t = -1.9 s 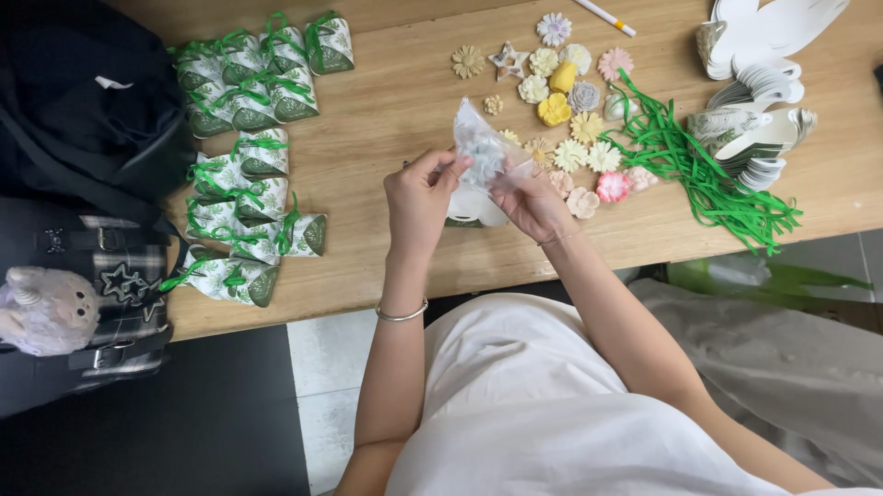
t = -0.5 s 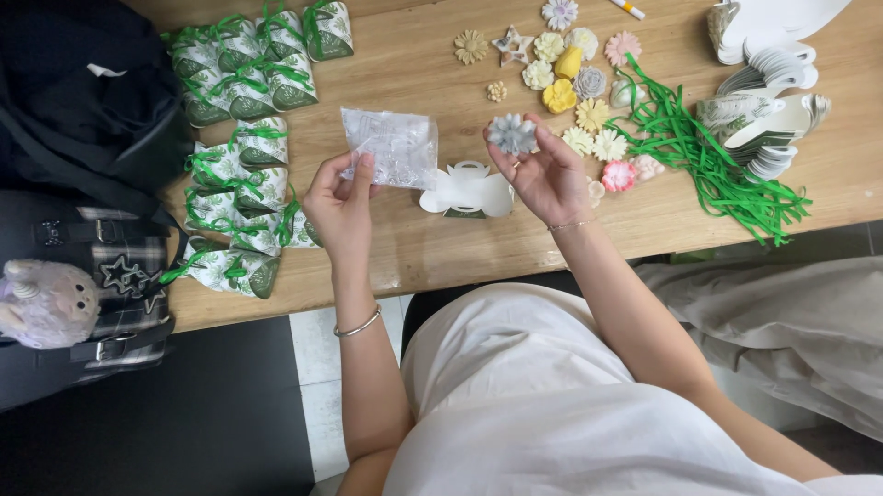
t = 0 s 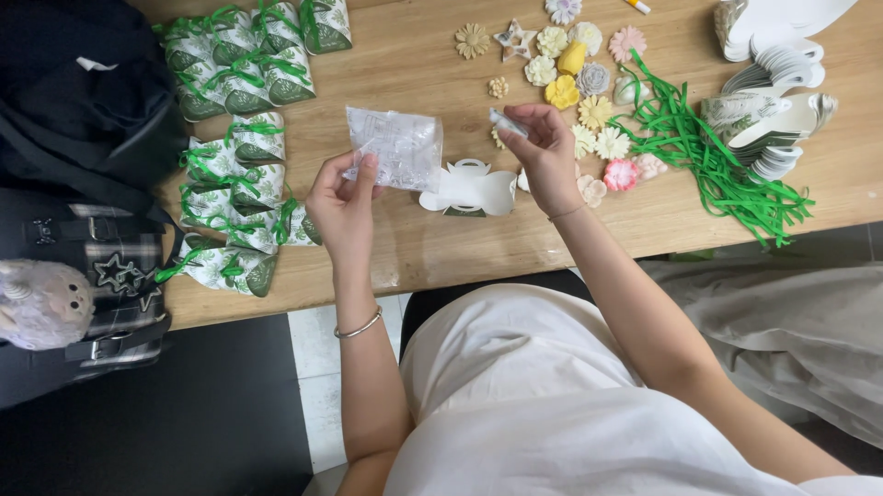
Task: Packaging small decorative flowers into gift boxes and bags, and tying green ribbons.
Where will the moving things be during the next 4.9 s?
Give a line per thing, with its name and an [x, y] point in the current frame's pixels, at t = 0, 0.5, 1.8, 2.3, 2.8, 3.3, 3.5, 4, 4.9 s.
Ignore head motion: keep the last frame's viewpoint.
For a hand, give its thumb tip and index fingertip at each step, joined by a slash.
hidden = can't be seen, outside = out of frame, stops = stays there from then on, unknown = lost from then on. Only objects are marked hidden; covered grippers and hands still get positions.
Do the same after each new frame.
small printed plastic bag: [395, 149] [395, 170] [484, 205] [489, 197] [510, 191] [517, 233] [512, 225] [514, 213] hidden
left hand: [370, 158]/[365, 154] [382, 185]/[370, 153] [467, 202]/[466, 190] [463, 196]/[460, 175] [496, 212]/[472, 170] [500, 218]/[499, 188] [498, 221]/[494, 201] [482, 174]/[472, 164] unknown
right hand: [505, 137]/[517, 111] [503, 111]/[504, 112] [514, 216]/[515, 190] [550, 188]/[556, 159] [542, 185]/[566, 132] [541, 216]/[534, 173] [544, 211]/[539, 192] [550, 156]/[553, 144] unknown

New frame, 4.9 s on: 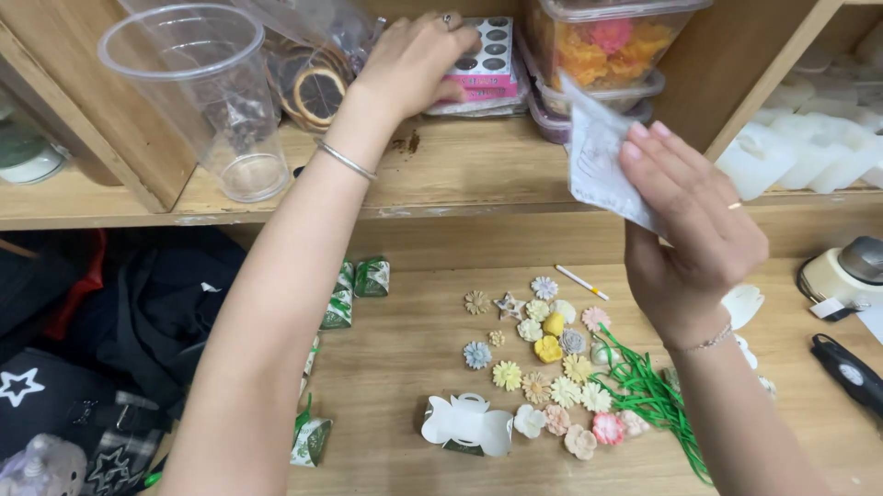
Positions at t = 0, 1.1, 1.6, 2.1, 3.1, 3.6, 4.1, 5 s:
small printed plastic bag: [607, 158] [457, 100] [455, 100] hidden hidden hidden hidden hidden
unfolded white and green gift box: [468, 424] [468, 424] [468, 424] [468, 424] [771, 339] [756, 352] [711, 358] [692, 369]
pair of flat pink boxes: [481, 61] [498, 41] [491, 57] hidden hidden hidden hidden hidden
left hand: [467, 79]/[470, 34] [483, 48]/[479, 7] [484, 58]/[481, 35] unknown
right hand: [633, 177]/[623, 151] [443, 117]/[472, 87] [489, 113]/[488, 93] [512, 376]/[516, 362] [747, 370]/[750, 366] [746, 381]/[754, 370] [714, 394]/[712, 387] [754, 417]/[733, 393]

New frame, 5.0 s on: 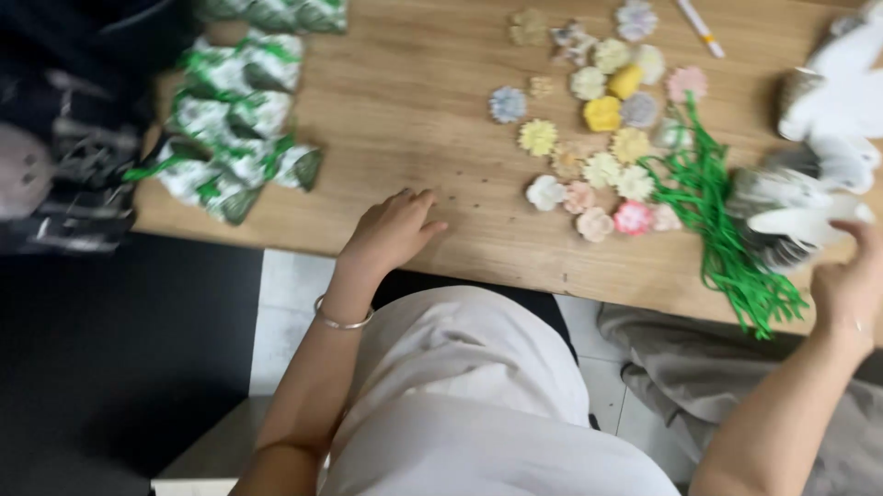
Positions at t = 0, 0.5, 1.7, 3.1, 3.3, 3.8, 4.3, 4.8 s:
green and white leaf-print gift box: [294, 164] [302, 152] [466, 199] [486, 202] [484, 192] [492, 180] [492, 180] [482, 196]
green ribbon: [277, 154] [287, 129] [469, 175] [522, 157] [589, 201] [693, 228] hidden hidden
left hand: [441, 225]/[429, 200] [294, 148]/[270, 129] [470, 186]/[462, 179] [475, 185]/[468, 184] [498, 206]/[478, 158] [660, 195]/[646, 180] unknown
right hand: [832, 262]/[827, 234] [482, 213]/[469, 202] [550, 136]/[562, 116] [561, 166]/[555, 166] [609, 176]/[608, 173] [724, 249]/[729, 251] [738, 238]/[768, 225] [489, 193]/[496, 176]

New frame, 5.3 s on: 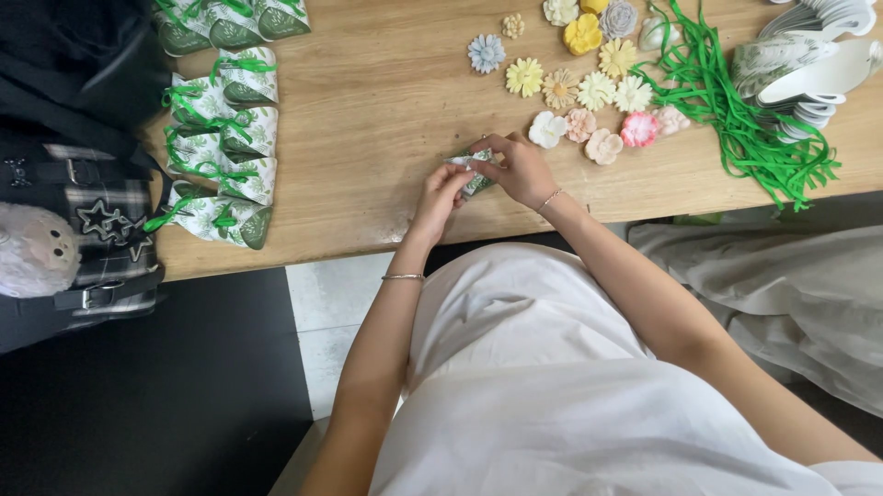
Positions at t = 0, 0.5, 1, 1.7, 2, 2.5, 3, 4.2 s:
green and white leaf-print gift box: [473, 174] [484, 164] [482, 163] [488, 173] [495, 176] stops
pale yellow decorative flower: hidden hidden hidden [483, 175] [497, 152] [509, 152] [496, 136] [492, 134]
small printed plastic bag: hidden hidden hidden [477, 178] [488, 150] [510, 147] [510, 128] [504, 131]
left hand: [467, 173]/[467, 176] [471, 159]/[457, 156] [479, 158]/[465, 156] [462, 194]/[454, 137] [491, 171]/[451, 121] [493, 149]/[496, 148] [478, 133]/[478, 131] [478, 133]/[473, 121]
right hand: [474, 166]/[475, 147] [525, 148]/[530, 147] [495, 152]/[504, 152] [480, 190]/[499, 154] [494, 170]/[496, 153] [518, 154]/[508, 123] [538, 133]/[539, 109] [537, 139]/[536, 126]

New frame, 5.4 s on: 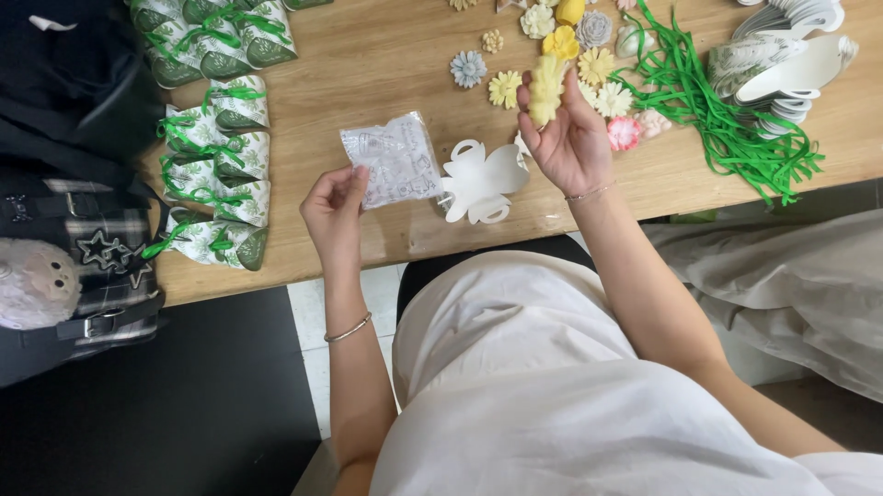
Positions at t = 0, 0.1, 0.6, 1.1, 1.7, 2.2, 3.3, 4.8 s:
pale yellow decorative flower: [546, 91] [543, 94] [557, 106] [572, 108] [541, 87] [522, 70] [511, 69] [511, 69]
small printed plastic bag: [390, 161] [388, 163] [400, 162] [401, 163] [405, 167] [409, 168] [481, 180] [407, 111]
left hand: [362, 169]/[362, 173] [360, 173]/[360, 177] [371, 169]/[371, 172] [372, 171]/[370, 174] [373, 171]/[372, 174] [380, 168]/[379, 172] [441, 143]/[437, 156] [399, 133]/[356, 104]
right hand: [575, 79]/[537, 68] [557, 83]/[532, 66] [541, 78]/[524, 93] [557, 79]/[501, 75] [562, 54]/[537, 62] [522, 68]/[537, 58] [490, 171]/[486, 140] [524, 243]/[483, 217]

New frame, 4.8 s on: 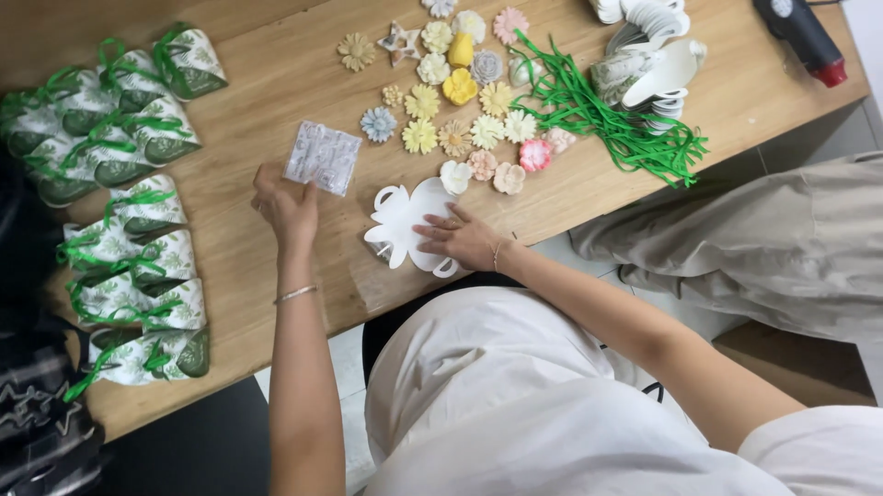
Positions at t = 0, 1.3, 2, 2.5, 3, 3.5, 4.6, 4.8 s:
green and white leaf-print gift box: [411, 225] [656, 55] [650, 54] [641, 60] [620, 78] stops
green and white leaf-print gift box: [190, 62] [190, 62] [190, 62] [190, 62] [190, 62] [183, 62] [379, 207] [381, 217]
green ribbon: [167, 55] [167, 55] [167, 55] [167, 55] [167, 55] [163, 58] [371, 212] [370, 217]
left hand: [316, 182]/[264, 164] [374, 225]/[372, 220] [381, 222]/[380, 219] [387, 229]/[386, 225] [328, 228]/[324, 223] [187, 91]/[146, 66] [360, 225]/[350, 201] [356, 232]/[340, 219]
right hand: [464, 263]/[418, 247] [650, 70]/[660, 72] [669, 78]/[648, 66] [625, 66]/[631, 64] [637, 76]/[630, 76] [346, 240]/[335, 237] [379, 226]/[367, 177] [376, 227]/[357, 198]

